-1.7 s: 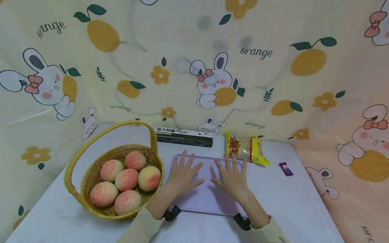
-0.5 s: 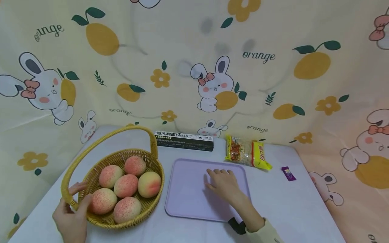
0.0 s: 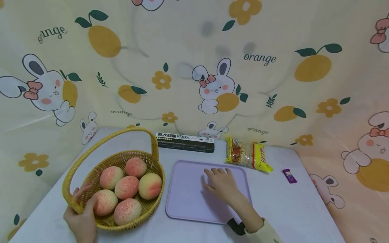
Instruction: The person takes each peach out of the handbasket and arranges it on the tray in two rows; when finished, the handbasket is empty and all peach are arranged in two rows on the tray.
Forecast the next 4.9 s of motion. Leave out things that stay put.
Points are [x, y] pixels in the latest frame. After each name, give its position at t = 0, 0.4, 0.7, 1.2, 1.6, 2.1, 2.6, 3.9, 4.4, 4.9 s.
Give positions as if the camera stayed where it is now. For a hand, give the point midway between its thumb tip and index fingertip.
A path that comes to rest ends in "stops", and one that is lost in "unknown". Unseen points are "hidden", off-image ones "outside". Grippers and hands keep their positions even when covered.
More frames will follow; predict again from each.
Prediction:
yellow peach with a red blush: [150, 186] [150, 186] [150, 186] [150, 184] [150, 184] [150, 187] [150, 188] [148, 185] [151, 174] [167, 164]
left hand: [96, 188] [96, 190] [98, 190] [100, 192] [99, 192] [98, 192] [98, 192] [103, 194] unknown
right hand: [207, 177] [177, 177] [152, 178] [148, 180] [150, 184] [149, 187] [151, 188] [148, 184] [151, 172] [168, 160]

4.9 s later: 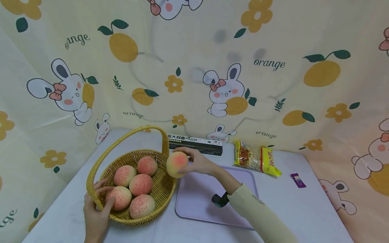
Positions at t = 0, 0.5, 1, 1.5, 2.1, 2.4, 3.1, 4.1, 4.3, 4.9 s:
yellow peach with a red blush: [177, 164] [192, 164] [193, 167] stops
right hand: [179, 161] [193, 160] [196, 163] [194, 165] [194, 165] [194, 165] [195, 163] [168, 160] [158, 161] [144, 161]

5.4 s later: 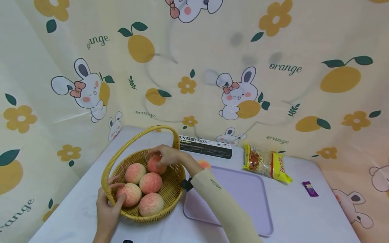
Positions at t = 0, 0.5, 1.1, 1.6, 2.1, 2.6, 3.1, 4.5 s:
small pink speckled peach: [157, 165] [157, 165] [157, 166] [158, 167] [158, 166] [157, 164] [160, 165] [215, 164]
right hand: [155, 160] [156, 164] [156, 166] [157, 168] [158, 168] [155, 163] [160, 164] [216, 161]

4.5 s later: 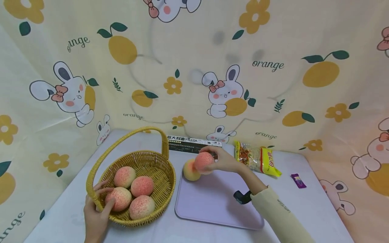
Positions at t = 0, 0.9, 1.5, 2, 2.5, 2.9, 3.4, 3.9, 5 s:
small pink speckled peach: [205, 163] [216, 171] [216, 174] stops
right hand: [205, 160] [217, 167] [217, 169] [216, 170] [216, 172] [216, 172] [217, 172] [216, 168] [201, 162]

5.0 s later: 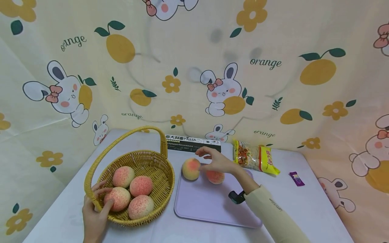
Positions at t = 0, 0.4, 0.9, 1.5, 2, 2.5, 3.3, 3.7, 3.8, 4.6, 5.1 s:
right hand: [200, 161] [189, 162] [178, 165] [165, 166] [153, 173] [144, 181] [139, 183] stops

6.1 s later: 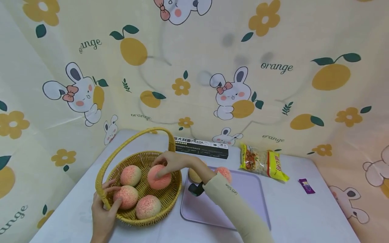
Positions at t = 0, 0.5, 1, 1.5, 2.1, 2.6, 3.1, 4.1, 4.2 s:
large pink speckled peach: [159, 177] [184, 172] [217, 175] [230, 178] [247, 182] stops
right hand: [158, 173] [183, 167] [215, 169] [228, 173] [246, 175] [251, 175] stops

